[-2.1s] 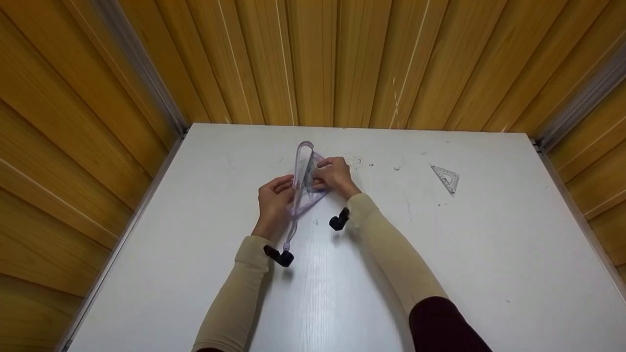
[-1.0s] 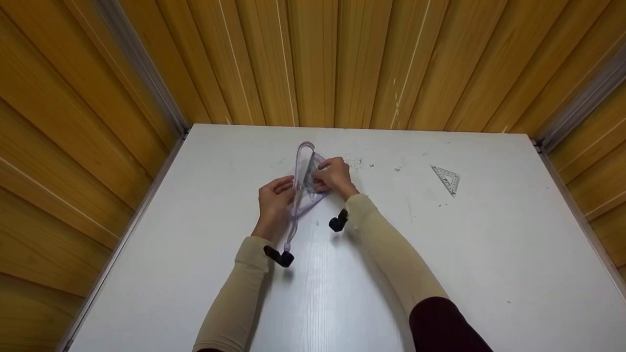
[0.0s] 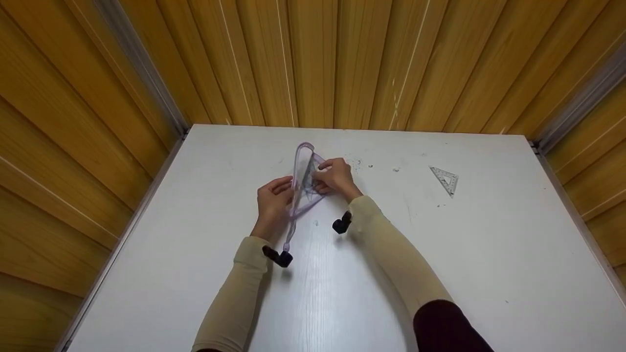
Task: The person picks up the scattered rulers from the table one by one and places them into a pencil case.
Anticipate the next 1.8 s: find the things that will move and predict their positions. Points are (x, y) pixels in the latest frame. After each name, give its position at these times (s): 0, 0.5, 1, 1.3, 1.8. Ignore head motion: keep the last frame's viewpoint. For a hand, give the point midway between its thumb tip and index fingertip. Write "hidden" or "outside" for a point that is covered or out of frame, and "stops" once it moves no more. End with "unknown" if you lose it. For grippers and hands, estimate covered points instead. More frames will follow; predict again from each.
right hand: (321, 175) (325, 167) (331, 158) (337, 153) (355, 145)

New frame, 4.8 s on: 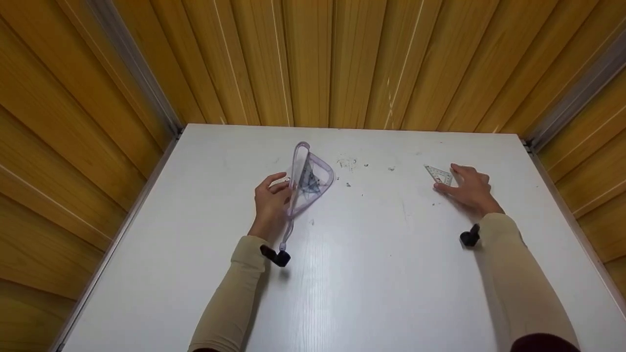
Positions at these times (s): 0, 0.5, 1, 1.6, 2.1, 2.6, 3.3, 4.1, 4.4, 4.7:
clear triangular set square: (440, 176) (440, 177) (440, 177) (440, 176) (442, 175) (446, 176) (447, 175) (439, 170) (432, 168) (426, 167)
right hand: (449, 178) (449, 181) (448, 182) (447, 181) (450, 179) (459, 174) (460, 172) (452, 166) (446, 164) (439, 162)

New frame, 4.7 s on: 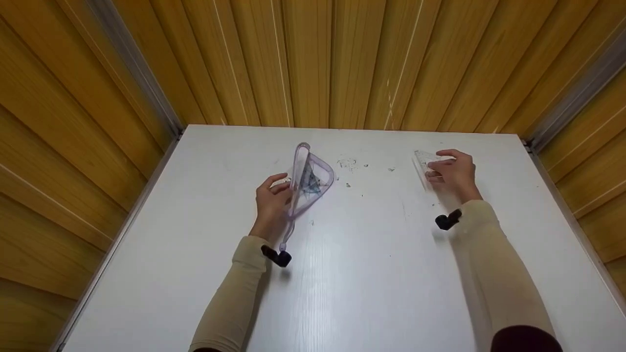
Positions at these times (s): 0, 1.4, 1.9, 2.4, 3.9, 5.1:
clear triangular set square: (425, 167) (375, 167) (357, 169) (340, 170) (310, 178) (308, 178)
right hand: (438, 162) (387, 162) (370, 164) (351, 167) (319, 175) (318, 177)

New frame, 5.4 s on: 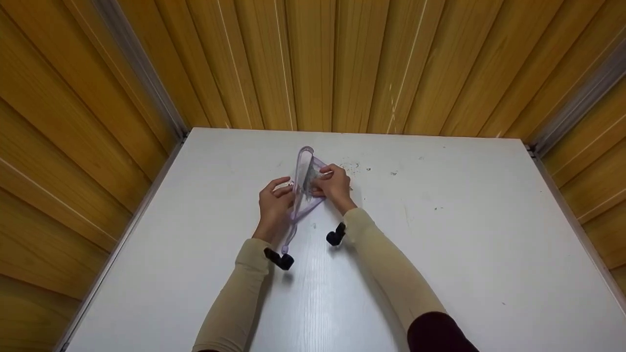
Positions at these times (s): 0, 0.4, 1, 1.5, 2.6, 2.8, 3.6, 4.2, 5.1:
right hand: (321, 181) (321, 180) (322, 180) (322, 180) (327, 176) (328, 175) (331, 173) (336, 171) (346, 165)

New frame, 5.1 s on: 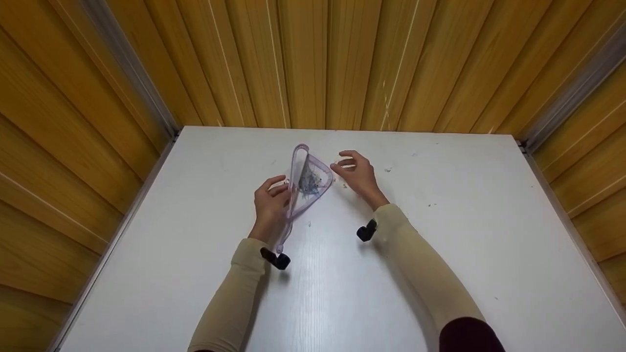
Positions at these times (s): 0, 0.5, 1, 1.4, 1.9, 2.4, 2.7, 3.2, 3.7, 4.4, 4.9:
left hand: (293, 187) (294, 187) (295, 189) (296, 190) (300, 193) (301, 194) (301, 194) (298, 189) (286, 174) (281, 171) (276, 176)
right hand: (341, 163) (356, 161) (378, 165) (395, 164) unknown

